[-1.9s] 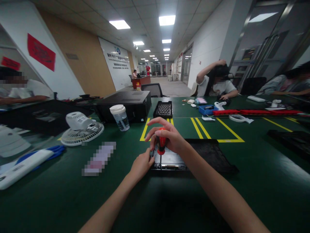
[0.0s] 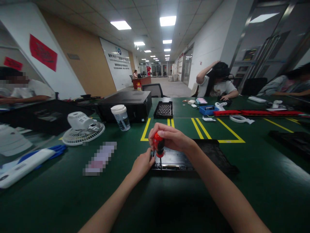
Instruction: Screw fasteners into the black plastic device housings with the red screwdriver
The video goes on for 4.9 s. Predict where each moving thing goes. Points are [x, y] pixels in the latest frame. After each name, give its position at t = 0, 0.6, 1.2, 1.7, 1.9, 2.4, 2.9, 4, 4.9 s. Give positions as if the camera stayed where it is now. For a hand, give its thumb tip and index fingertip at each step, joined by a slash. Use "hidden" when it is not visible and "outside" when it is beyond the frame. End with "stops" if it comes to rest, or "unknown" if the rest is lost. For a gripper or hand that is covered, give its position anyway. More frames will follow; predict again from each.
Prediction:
right hand: [159, 133]/[155, 137] [160, 132]/[158, 134] [159, 133]/[159, 133] [158, 134]/[159, 134] [157, 135]/[160, 135] [157, 133]/[163, 135] [157, 132]/[156, 130] [161, 130]/[156, 135] [157, 133]/[155, 135]

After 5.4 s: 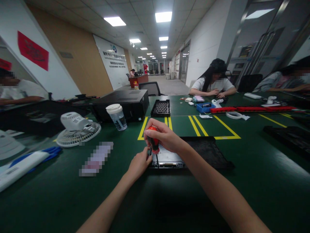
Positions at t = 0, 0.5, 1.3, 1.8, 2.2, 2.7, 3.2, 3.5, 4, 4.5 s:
right hand: [146, 132]/[148, 133] [148, 129]/[150, 131] [146, 129]/[151, 132] [148, 127]/[154, 131] [149, 126]/[157, 128] [148, 130]/[149, 132] [155, 129]/[149, 137] [156, 127]/[151, 134] [157, 129]/[151, 134] [153, 129]/[147, 133]

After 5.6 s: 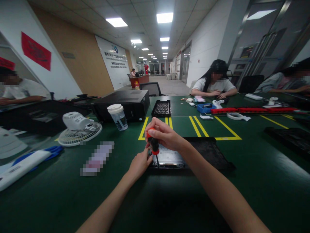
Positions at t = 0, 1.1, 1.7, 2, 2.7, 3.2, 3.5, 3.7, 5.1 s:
right hand: [150, 133]/[151, 132] [148, 132]/[154, 131] [146, 132]/[154, 132] [146, 131]/[153, 133] [147, 128]/[156, 133] [146, 128]/[155, 134] [147, 128]/[154, 134] [148, 128]/[154, 133] [156, 127]/[150, 134]

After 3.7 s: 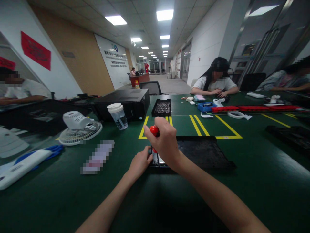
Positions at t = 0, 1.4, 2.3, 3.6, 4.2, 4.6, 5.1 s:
right hand: [147, 127]/[154, 132] [155, 126]/[150, 133] [153, 129]/[148, 131] [151, 128]/[155, 127] [151, 128]/[157, 128] [150, 127]/[159, 129] [153, 125]/[162, 129]

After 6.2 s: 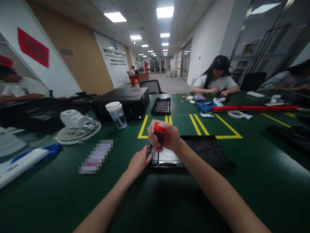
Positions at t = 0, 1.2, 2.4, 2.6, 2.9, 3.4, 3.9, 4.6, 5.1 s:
red and black screwdriver: [159, 142] [151, 144] [154, 133] [154, 133] [154, 142] [160, 140] [157, 141] [153, 143] [157, 140]
right hand: [160, 125]/[154, 132] [146, 128]/[143, 131] [150, 124]/[151, 127] [149, 126]/[150, 128] [148, 123]/[151, 126] [156, 125]/[160, 123] [153, 127]/[148, 129] [142, 129]/[148, 135] [149, 124]/[153, 129]

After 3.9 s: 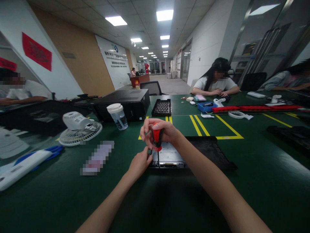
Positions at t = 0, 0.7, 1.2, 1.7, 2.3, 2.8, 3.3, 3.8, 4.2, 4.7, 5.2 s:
red and black screwdriver: [157, 142] [154, 144] [158, 141] [159, 142] [157, 143] [157, 135] [156, 132] [154, 139] [158, 140] [159, 143] [157, 145]
right hand: [154, 128]/[149, 130] [143, 131]/[149, 136] [150, 125]/[154, 131] [153, 123]/[156, 131] [150, 124]/[151, 131] [148, 124]/[150, 133] [149, 122]/[151, 132] [158, 121]/[150, 131] [158, 119]/[153, 127] [158, 123]/[154, 135] [154, 125]/[150, 135]

